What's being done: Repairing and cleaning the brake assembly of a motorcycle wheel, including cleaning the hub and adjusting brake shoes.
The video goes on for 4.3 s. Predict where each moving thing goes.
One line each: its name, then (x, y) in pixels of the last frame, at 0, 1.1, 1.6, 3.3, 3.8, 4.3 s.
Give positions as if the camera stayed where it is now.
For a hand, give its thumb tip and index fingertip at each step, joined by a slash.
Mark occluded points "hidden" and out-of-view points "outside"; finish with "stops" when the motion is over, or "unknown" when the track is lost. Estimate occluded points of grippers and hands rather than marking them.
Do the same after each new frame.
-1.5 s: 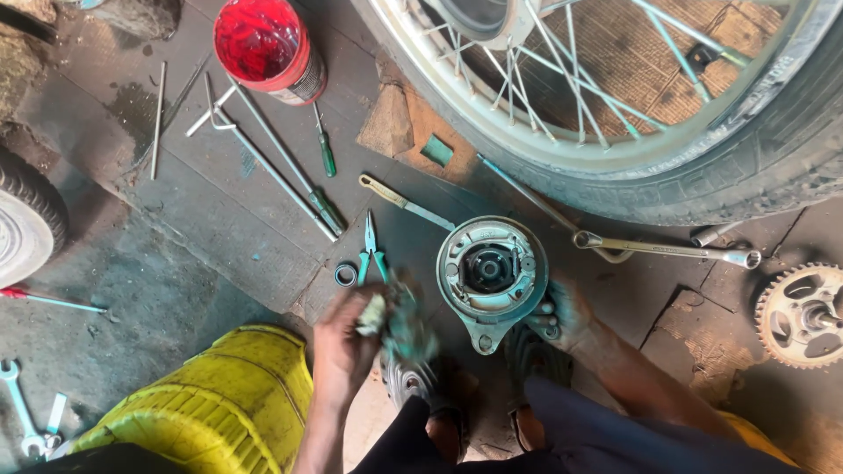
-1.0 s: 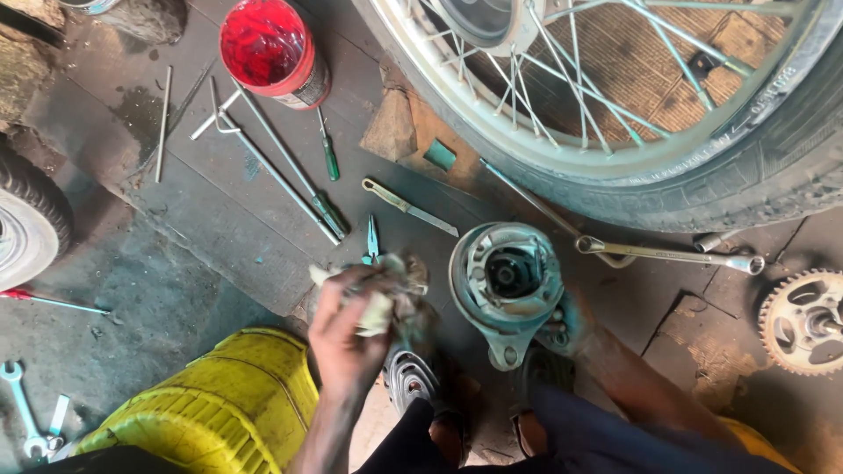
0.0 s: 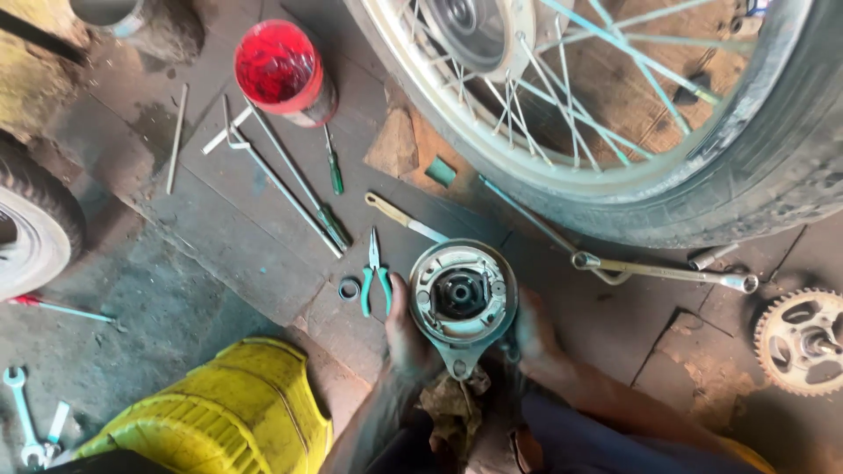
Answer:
round metal drum brake plate with shoes: (462, 295) outside outside (442, 7) (452, 7) (440, 14)
left hand: (394, 276)/(453, 261) (462, 8)/outside outside (485, 73)/outside (500, 75)/outside (489, 87)/(364, 14)
right hand: (520, 281)/(491, 305) (522, 272)/(501, 267) (507, 231)/(492, 199) outside unknown

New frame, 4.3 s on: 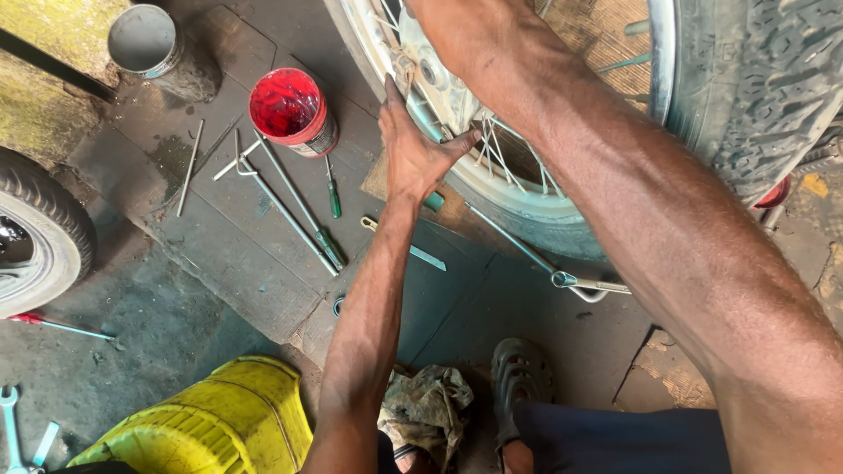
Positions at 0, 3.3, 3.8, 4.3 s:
round metal drum brake plate with shoes: (439, 82) (630, 313) stops
spoked motorcycle wheel with tyre: (533, 76) hidden (595, 75) outside
small piece of sandpaper: (435, 201) (473, 125) (489, 141) hidden
left hand: (481, 139)/(383, 81) (475, 138)/(470, 129) (493, 156)/(495, 138) (407, 140)/(435, 111)

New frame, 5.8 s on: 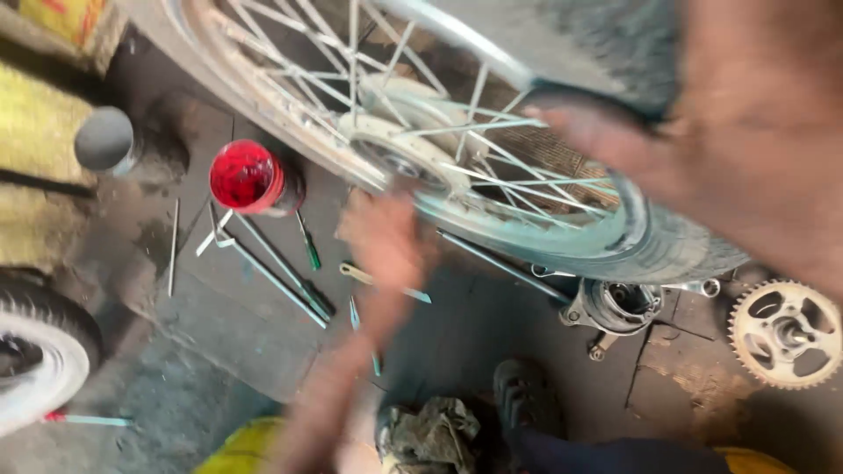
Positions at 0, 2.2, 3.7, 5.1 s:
spoked motorcycle wheel with tyre: (428, 118) hidden (476, 137) (579, 57)
left hand: (437, 228)/(421, 179) (429, 225)/(410, 170) (527, 248)/(493, 204) (405, 197)/(412, 152)

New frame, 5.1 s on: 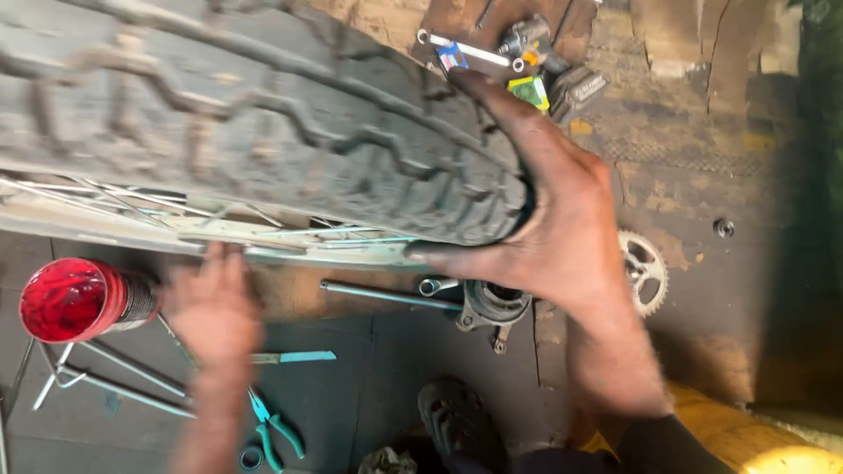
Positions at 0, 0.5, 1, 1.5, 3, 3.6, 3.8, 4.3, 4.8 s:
spoked motorcycle wheel with tyre: (237, 165) (212, 207) (202, 223) (215, 216) (244, 206) (276, 206) (318, 191) (291, 203) (249, 229)
small piece of sandpaper: hidden hidden hidden hidden hidden (279, 280) (280, 265) (296, 271) (308, 275)
left hand: (257, 289)/(244, 245) (343, 296)/(280, 256) (253, 296)/(247, 248) (292, 291)/(272, 251) (308, 303)/(267, 249) (330, 298)/(291, 249) (299, 292)/(296, 248) (269, 275)/(250, 233) (345, 291)/(303, 260)
right hand: (413, 255)/(473, 92) (420, 238)/(443, 86) (403, 258)/(417, 97) (422, 238)/(420, 121) (472, 222)/(472, 171) (482, 274)/(498, 222) (557, 175)/(550, 157) (533, 232)/(511, 211) (461, 240)/(481, 155)

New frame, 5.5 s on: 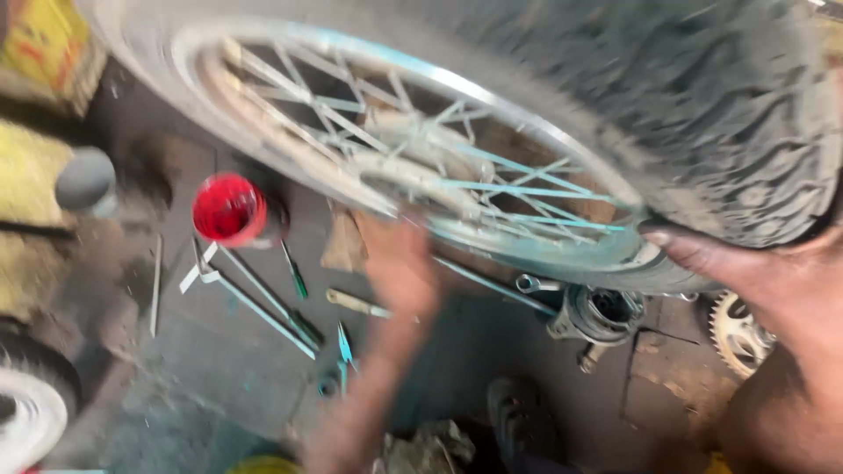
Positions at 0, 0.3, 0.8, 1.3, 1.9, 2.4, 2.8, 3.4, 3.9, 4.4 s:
spoked motorcycle wheel with tyre: (435, 145) (445, 140) (430, 150) (438, 138) (433, 150) (430, 137) (460, 144) (447, 164) (462, 154) (465, 144)
left hand: (429, 240)/(421, 198) (386, 233)/(399, 186) (468, 273)/(428, 212) (429, 252)/(418, 194) (480, 274)/(442, 203) (482, 251)/(447, 186) (438, 225)/(452, 176) (468, 264)/(455, 231) (471, 259)/(453, 203) (400, 233)/(419, 192)
right hand: (661, 238)/(707, 150) (670, 231)/(702, 159) (708, 222)/(707, 187) (667, 218)/(679, 155) (672, 222)/(684, 181) (594, 277)/(628, 234) (731, 256)/(702, 222) (695, 256)/(719, 197) (706, 252)/(732, 205) (707, 249)/(730, 186)

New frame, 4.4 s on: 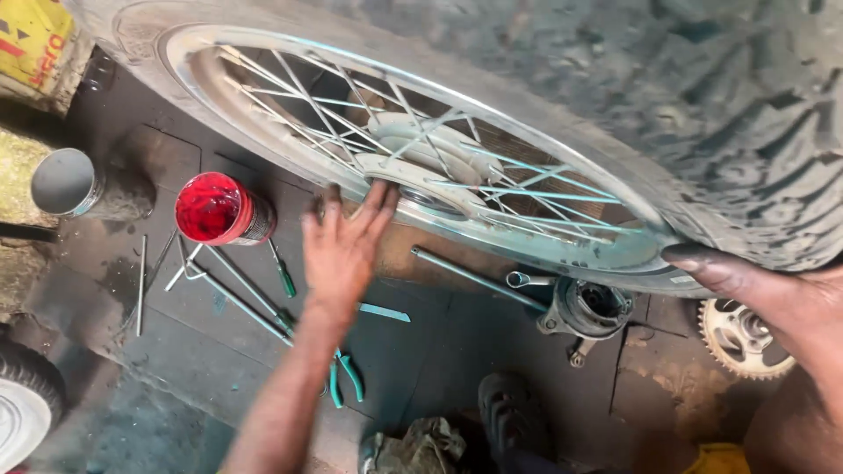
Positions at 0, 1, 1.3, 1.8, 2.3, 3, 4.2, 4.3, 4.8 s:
spoked motorcycle wheel with tyre: (441, 147) (439, 144) (433, 143) (444, 143) (433, 148) (417, 147) (406, 148) (402, 148) (413, 142)
small piece of sandpaper: hidden hidden hidden hidden (437, 227) (370, 187) hidden hidden hidden
left hand: (381, 236)/(399, 195) (437, 265)/(425, 201) (458, 265)/(436, 204) (510, 275)/(472, 212) (463, 282)/(437, 216) (384, 245)/(381, 195) (410, 264)/(401, 207) (427, 285)/(409, 217) (389, 258)/(389, 200)
right hand: (680, 254)/(703, 192) (683, 248)/(706, 200) (689, 248)/(717, 208) (614, 282)/(656, 250) (698, 244)/(695, 237) (680, 266)/(721, 240) (598, 268)/(638, 230) stops

